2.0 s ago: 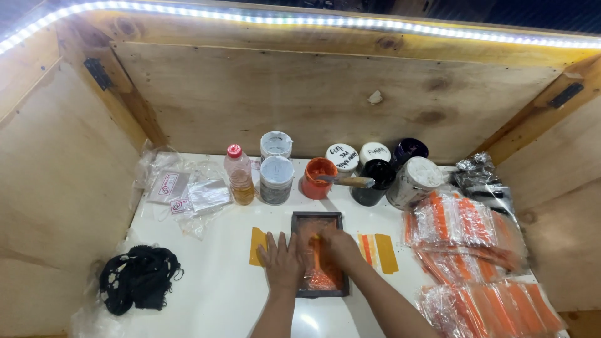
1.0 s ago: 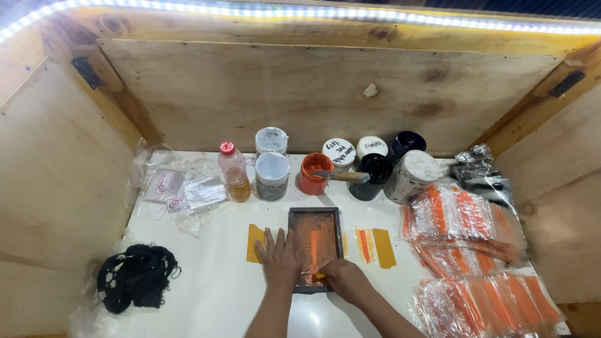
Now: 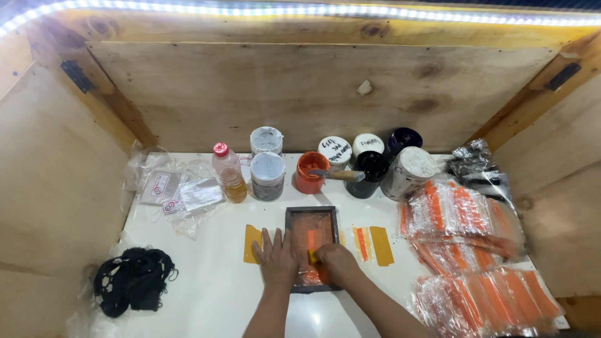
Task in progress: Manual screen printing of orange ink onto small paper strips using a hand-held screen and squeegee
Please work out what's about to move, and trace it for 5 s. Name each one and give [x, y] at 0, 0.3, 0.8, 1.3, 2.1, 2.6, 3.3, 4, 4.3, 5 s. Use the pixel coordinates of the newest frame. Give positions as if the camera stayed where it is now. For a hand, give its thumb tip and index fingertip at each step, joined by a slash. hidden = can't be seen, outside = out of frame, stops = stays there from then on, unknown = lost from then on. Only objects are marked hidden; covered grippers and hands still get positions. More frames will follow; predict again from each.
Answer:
small yellow squeegee: [314, 256] [315, 250] [320, 270] [318, 250] [310, 254] [319, 274] [312, 237] [308, 245] [307, 268] [306, 226]
right hand: [317, 265]/[320, 265] [313, 254]/[312, 252] [322, 276]/[316, 270] [316, 252]/[312, 253] [318, 270]/[315, 262] [322, 281]/[324, 279] [315, 244]/[315, 240] [314, 262]/[314, 253] [320, 279]/[315, 275] [309, 229]/[310, 229]

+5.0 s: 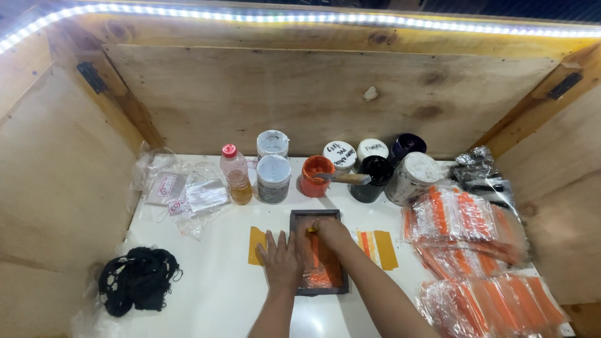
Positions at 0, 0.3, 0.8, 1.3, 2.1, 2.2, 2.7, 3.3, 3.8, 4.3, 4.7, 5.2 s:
small yellow squeegee: [311, 229] [310, 236] [311, 256] [314, 253] [311, 229] [311, 233] [311, 256] [322, 239] [322, 225] [325, 251] [324, 269] [339, 264]
right hand: [313, 232]/[314, 233] [320, 246]/[315, 242] [317, 271]/[313, 263] [317, 258]/[312, 260] [318, 233]/[314, 233] [318, 237]/[314, 235] [318, 274]/[316, 265] [320, 243]/[322, 240] [327, 229]/[326, 232] [330, 264]/[328, 261] [336, 282]/[328, 272] [343, 265]/[338, 256]

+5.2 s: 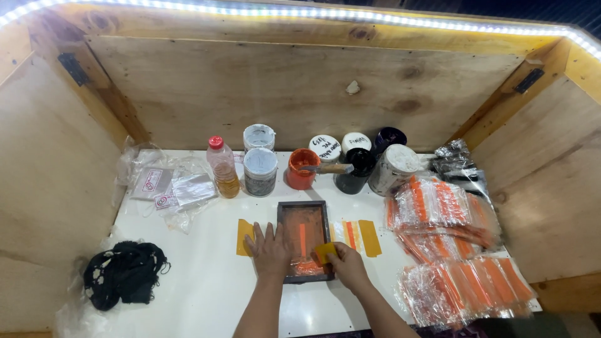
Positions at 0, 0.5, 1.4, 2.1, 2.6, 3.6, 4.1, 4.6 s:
small yellow squeegee: [325, 253] [313, 263] [311, 262] [307, 259] [303, 217] [302, 223] [301, 235] [301, 249]
right hand: [329, 253]/[324, 246] [320, 269]/[314, 255] [320, 266]/[312, 253] [314, 263]/[310, 251] [306, 232]/[299, 223] [313, 252]/[306, 229] [308, 260]/[305, 243] [309, 264]/[306, 255]

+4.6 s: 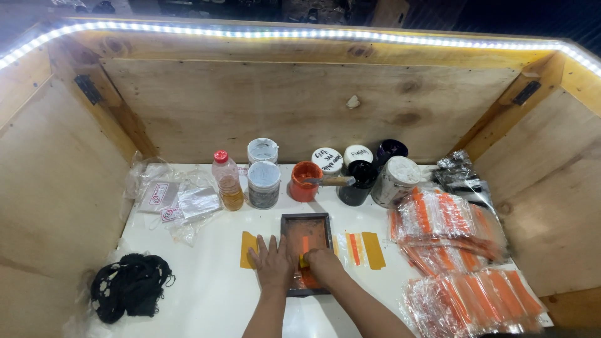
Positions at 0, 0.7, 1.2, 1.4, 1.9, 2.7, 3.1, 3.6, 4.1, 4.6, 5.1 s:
small yellow squeegee: [304, 261] [312, 226] [313, 261] [308, 230] [294, 255] [297, 240] [298, 266] [307, 224] [303, 243] [303, 264] [300, 276]
right hand: [312, 276]/[309, 267] [315, 228]/[312, 226] [312, 270]/[314, 268] [307, 237]/[302, 229] [303, 263]/[300, 264] [302, 246]/[297, 244] [303, 280]/[299, 278] [306, 227]/[303, 228] [311, 255]/[303, 248] [312, 274]/[308, 271] [307, 282]/[308, 284]

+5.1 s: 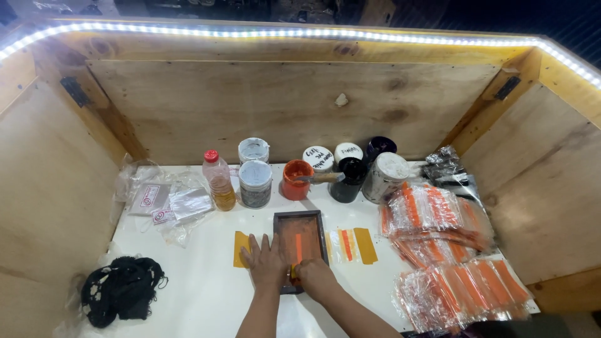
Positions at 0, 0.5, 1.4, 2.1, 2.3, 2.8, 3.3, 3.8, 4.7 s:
small yellow squeegee: [294, 273] [298, 281] [312, 284] stops
left hand: [278, 251]/[275, 234] [278, 246]/[268, 233] [271, 270]/[269, 254] stops
right hand: [301, 280]/[302, 281] [304, 282]/[296, 275] [325, 267]/[332, 256] [322, 269]/[331, 253] [322, 268]/[331, 252] [327, 266]/[327, 255] [329, 266]/[329, 255] stops

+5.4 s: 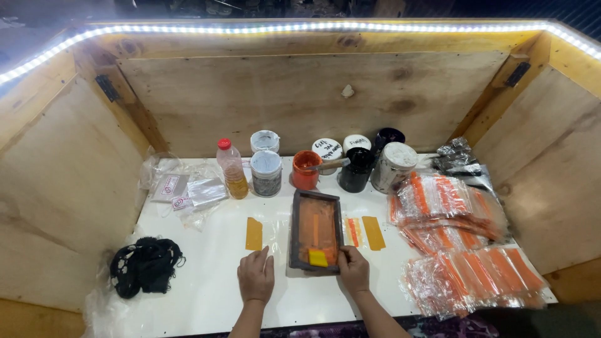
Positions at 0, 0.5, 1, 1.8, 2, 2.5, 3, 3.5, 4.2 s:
dark-framed printing screen: [316, 232] [263, 247] [268, 238] [277, 236] [284, 234] [286, 236] stops
left hand: [271, 259]/[269, 248] [242, 276]/[238, 268] [244, 268]/[239, 262] [251, 261]/[248, 256] [259, 258]/[255, 253] [261, 257]/[258, 254] [261, 258]/[261, 258] stops
right hand: [342, 254]/[338, 251] [288, 264]/[288, 261] [369, 258]/[362, 246] [371, 254]/[366, 245] [326, 261]/[326, 251] [304, 267]/[310, 253] [303, 268]/[310, 256] [301, 273]/[306, 257] [307, 270]/[310, 259]

